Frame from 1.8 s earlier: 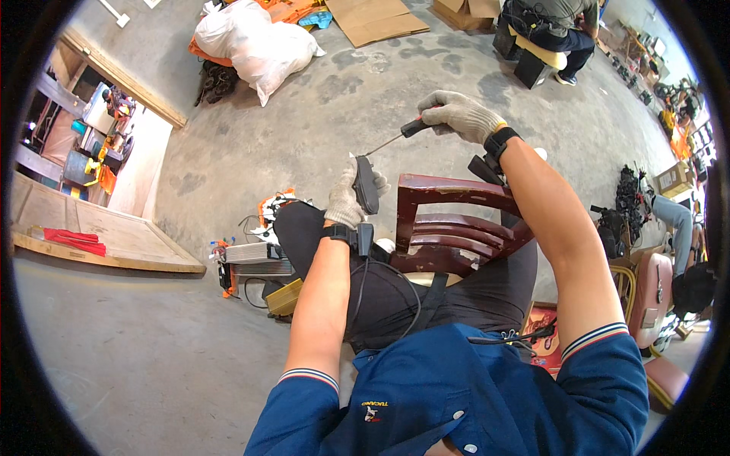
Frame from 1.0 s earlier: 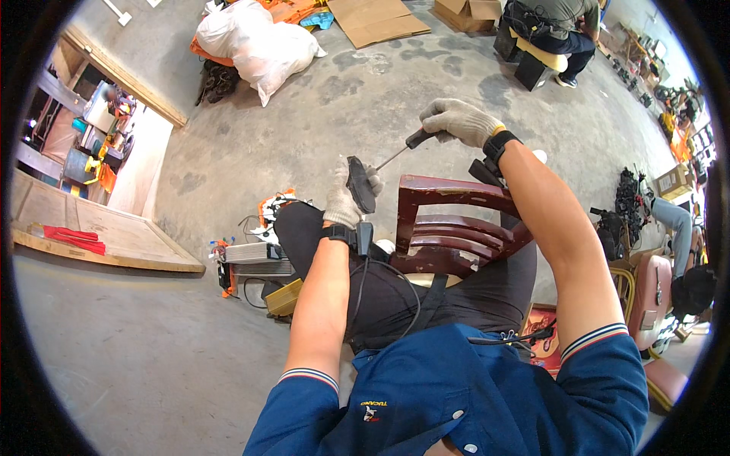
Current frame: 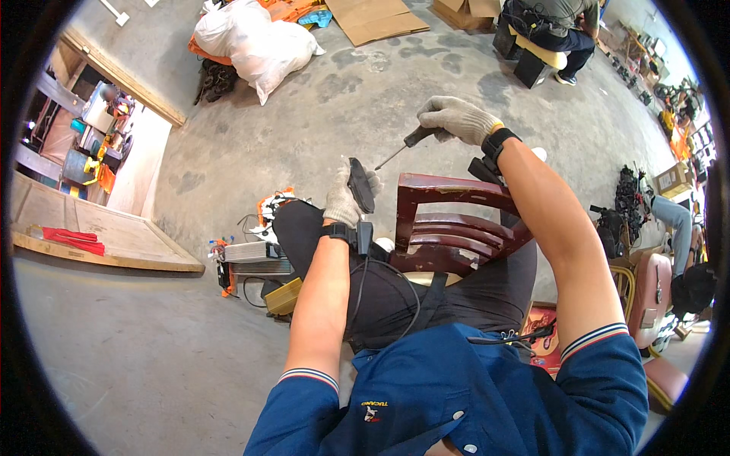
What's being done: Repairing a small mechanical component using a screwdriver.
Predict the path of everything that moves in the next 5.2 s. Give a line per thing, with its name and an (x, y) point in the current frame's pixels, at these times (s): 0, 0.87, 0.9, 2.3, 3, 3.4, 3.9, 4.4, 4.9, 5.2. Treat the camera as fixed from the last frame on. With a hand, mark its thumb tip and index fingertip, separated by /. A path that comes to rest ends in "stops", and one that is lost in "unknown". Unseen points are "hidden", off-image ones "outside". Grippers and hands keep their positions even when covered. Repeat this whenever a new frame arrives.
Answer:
black and red screwdriver: (412, 140) (412, 139) (411, 138) hidden hidden (406, 114) (410, 104) (407, 111) stops
black plastic component with white tips: (360, 185) (360, 183) (359, 185) (346, 170) (315, 196) (360, 170) (350, 160) (355, 149) stops
left hand: (338, 160)/(360, 167) (334, 158)/(363, 165) (334, 159)/(362, 166) (365, 165)/(368, 161) (412, 176)/(410, 182) (350, 151)/(367, 162) (332, 145)/(356, 150) (335, 138)/(364, 145) (332, 132)/(355, 136) (334, 135)/(355, 139)
right hand: (424, 119)/(423, 121) (422, 117)/(426, 122) (423, 116)/(427, 121) (421, 76)/(417, 77) (416, 107)/(414, 108) (418, 91)/(415, 91) (423, 88)/(427, 92) (421, 94)/(423, 97) (421, 99)/(423, 102) (423, 101)/(426, 104)

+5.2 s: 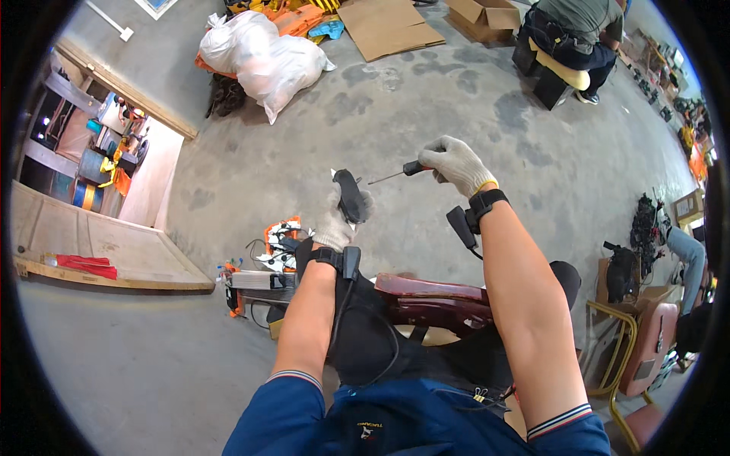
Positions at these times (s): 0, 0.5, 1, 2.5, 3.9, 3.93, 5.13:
black and red screwdriver: (408, 170) (403, 172) (402, 172) (399, 176) (400, 177) (400, 177) (400, 245)
left hand: (331, 185)/(354, 187) (338, 186)/(359, 186) (333, 188)/(358, 187) (334, 187)/(356, 188) (337, 191)/(358, 192) (337, 192)/(358, 192) (343, 194)/(365, 194)

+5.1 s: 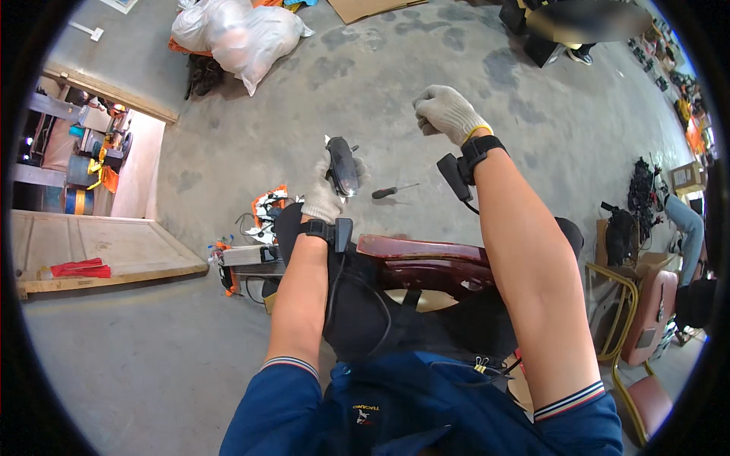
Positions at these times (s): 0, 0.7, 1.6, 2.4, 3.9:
black and red screwdriver: (392, 190) (392, 190) (392, 190) (407, 217) (393, 125)
black plastic component with white tips: (342, 166) (358, 147) (417, 108) (419, 146) (345, 131)
left hand: (325, 155)/(348, 153) (336, 127)/(367, 128) (368, 184)/(365, 187) (401, 237)/(399, 236) (359, 128)/(368, 133)
right hand: (416, 107)/(413, 111) (374, 123)/(381, 117) (420, 109)/(431, 93) (431, 158)/(423, 129) (391, 107)/(393, 133)

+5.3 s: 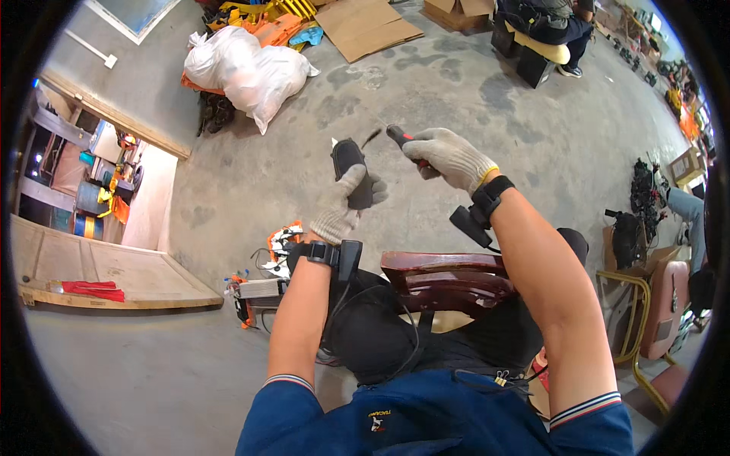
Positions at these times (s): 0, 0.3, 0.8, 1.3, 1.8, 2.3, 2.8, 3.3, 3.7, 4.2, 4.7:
black and red screwdriver: (404, 141) (416, 115) (406, 156) (403, 159) (402, 161) (402, 162) stops
black plastic component with white tips: (351, 172) (351, 189) (353, 191) (355, 194) stops
left hand: (358, 166)/(370, 171) (353, 179)/(366, 186) (334, 180)/(356, 179) stops
right hand: (408, 149)/(415, 157) (434, 124)/(433, 123) (432, 145)/(431, 146) (429, 147)/(427, 149) (427, 149)/(427, 151) stops

